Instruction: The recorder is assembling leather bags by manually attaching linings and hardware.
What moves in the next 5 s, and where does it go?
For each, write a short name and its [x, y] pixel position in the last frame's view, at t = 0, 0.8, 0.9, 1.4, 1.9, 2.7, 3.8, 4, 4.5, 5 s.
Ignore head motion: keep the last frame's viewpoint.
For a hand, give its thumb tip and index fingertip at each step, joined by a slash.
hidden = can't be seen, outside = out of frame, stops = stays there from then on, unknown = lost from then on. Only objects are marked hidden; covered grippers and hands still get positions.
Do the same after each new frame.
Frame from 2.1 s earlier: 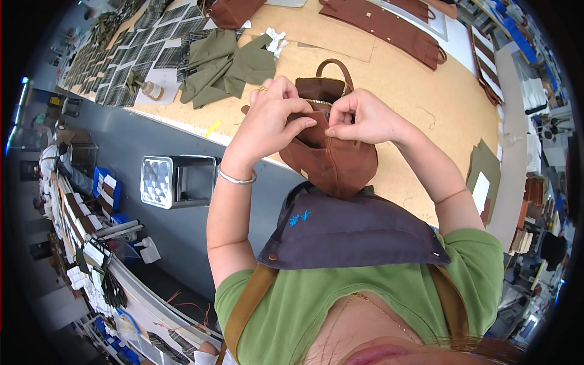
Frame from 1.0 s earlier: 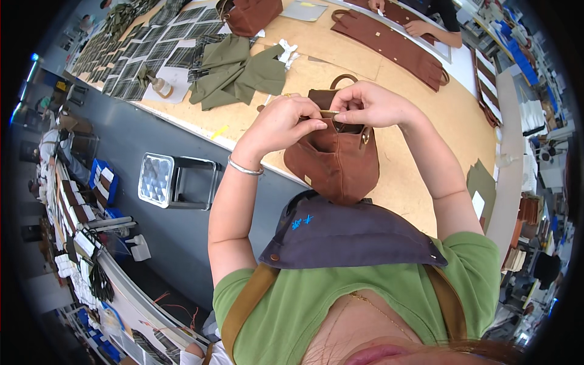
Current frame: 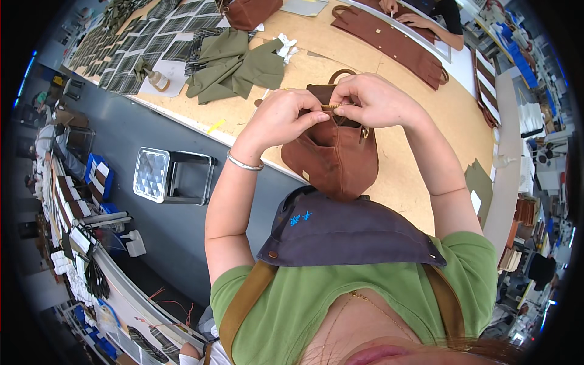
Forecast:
left hand: [323, 119]/[314, 116] [322, 119]/[313, 118] [324, 116]/[315, 115] [310, 125]/[309, 118] [310, 127]/[310, 125] [311, 126]/[309, 123] [321, 146]/[321, 139] [325, 145]/[328, 139] [320, 144]/[324, 136] [316, 136]/[317, 131]
right hand: [343, 111]/[342, 108] [343, 112]/[342, 111] [343, 113]/[342, 113] [327, 139]/[335, 129] [324, 143]/[331, 138] [319, 139]/[327, 133] [346, 139]/[345, 137] [345, 137]/[345, 138] [340, 129]/[339, 130] [346, 133]/[341, 132]

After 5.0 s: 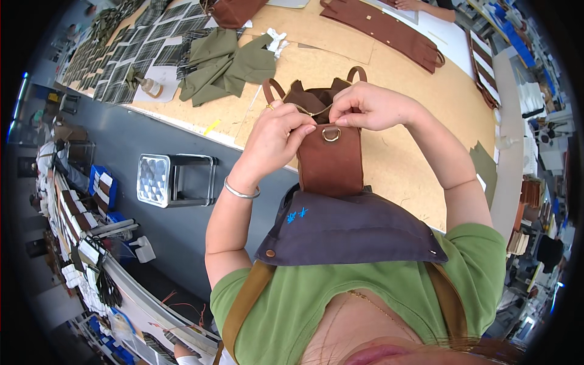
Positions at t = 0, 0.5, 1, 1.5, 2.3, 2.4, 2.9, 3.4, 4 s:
brown leather handbag: [328, 141] [318, 121] [319, 107] [453, 128] [496, 166] [502, 164] [505, 170] stops
brown leather handbag: [236, 11] [236, 11] [236, 11] [236, 11] [236, 11] [236, 11] [239, 4] outside [361, 129]
left hand: [310, 130]/[310, 125] [316, 141]/[316, 137] [306, 158]/[300, 130] [319, 179]/[321, 165] [279, 100]/[272, 86] [256, 72]/[245, 57] [231, 15]/[217, 7] outside [342, 146]/[342, 121]
right hand: [340, 125]/[335, 124] [342, 141]/[341, 138] [335, 115]/[347, 90] [467, 121]/[466, 115] [509, 172]/[516, 166] [503, 172]/[508, 165] [454, 204]/[454, 201] [416, 161]/[415, 158] [394, 135]/[390, 124]

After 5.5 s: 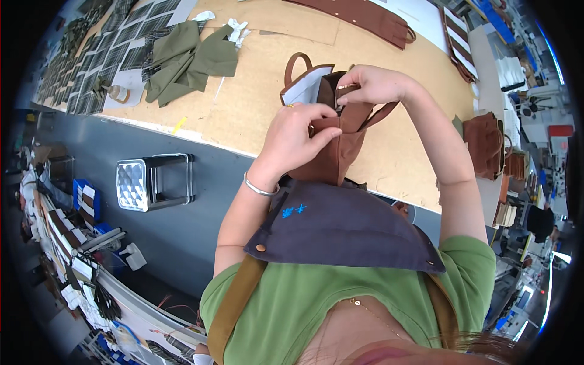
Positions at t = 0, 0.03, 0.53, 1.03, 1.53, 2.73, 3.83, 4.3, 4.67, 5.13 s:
left hand: [332, 130]/[331, 123] [331, 129]/[329, 122] [328, 119]/[318, 117] [328, 117]/[318, 115] [329, 117]/[318, 116] [327, 115]/[315, 116] [326, 120]/[322, 116] [330, 112]/[323, 103] [326, 109]/[320, 103] [325, 101]/[319, 106]
right hand: [342, 102]/[341, 102] [343, 101]/[341, 101] [338, 96]/[334, 96] [341, 103]/[335, 106] [339, 104]/[334, 107] [339, 117]/[334, 112] [335, 118]/[336, 113] [327, 87]/[328, 93] [328, 87]/[328, 90] [330, 92]/[328, 93]

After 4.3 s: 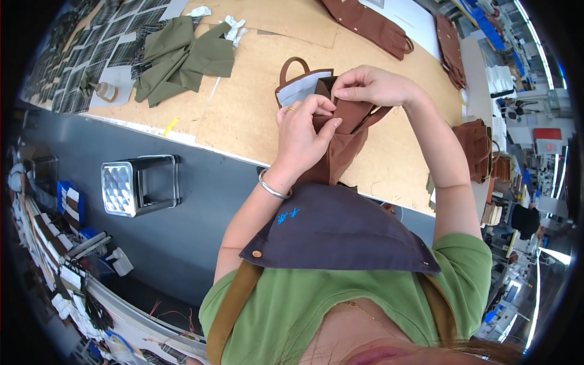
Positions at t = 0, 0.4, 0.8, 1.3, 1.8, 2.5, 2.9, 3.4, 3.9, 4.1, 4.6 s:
brown leather handbag: [330, 130] [331, 130] [331, 128] [329, 131] [329, 132] [300, 103] [308, 97] [306, 100] [310, 101] [310, 102] [331, 135]
left hand: [337, 121]/[331, 111] [333, 117]/[327, 111] [333, 110]/[327, 114] [334, 110]/[329, 110] [316, 114]/[316, 109] [290, 151]/[286, 148] [292, 114]/[292, 114] [302, 124]/[303, 105] [304, 143]/[305, 141] [311, 150]/[312, 144] [311, 127]/[311, 118]
right hand: [337, 96]/[336, 101] [337, 95]/[335, 98] [339, 101]/[337, 101] [339, 106]/[339, 104] [336, 114]/[337, 109] [351, 124]/[351, 121] [323, 129]/[319, 114] [320, 117]/[318, 114] [323, 130]/[320, 127] [321, 133]/[319, 130] [333, 127]/[332, 123]

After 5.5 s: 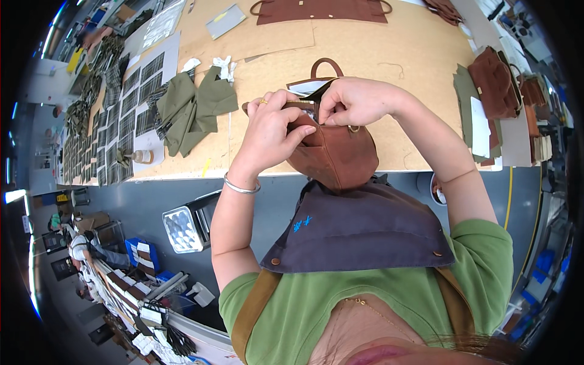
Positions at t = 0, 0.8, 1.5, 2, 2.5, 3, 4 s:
left hand: [309, 131]/[305, 125] [310, 136]/[304, 128] [310, 134]/[306, 127] [307, 124]/[304, 117] [307, 118]/[303, 116] [314, 117]/[303, 117] [312, 113]/[306, 114]

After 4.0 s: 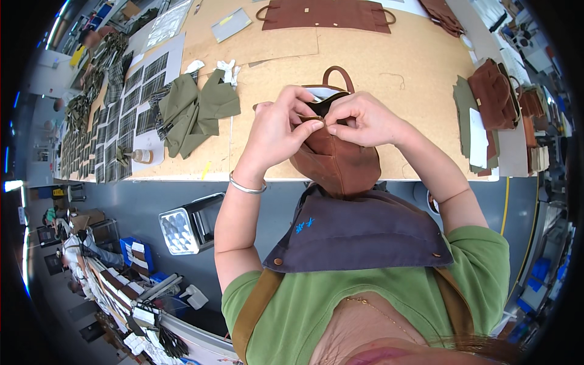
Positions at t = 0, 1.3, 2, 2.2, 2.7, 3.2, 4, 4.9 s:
left hand: [316, 121]/[309, 122] [329, 114]/[330, 111] [337, 118]/[328, 116] [337, 119]/[329, 118] [333, 116]/[332, 113] [332, 120]/[331, 119] [321, 137]/[321, 127] [318, 136]/[319, 130]
right hand: [333, 132]/[330, 130] [344, 124]/[349, 123] [347, 115]/[344, 115] [346, 118]/[343, 119] [342, 122]/[344, 123] [337, 132]/[343, 130] [354, 141]/[351, 131] [347, 123]/[344, 123]

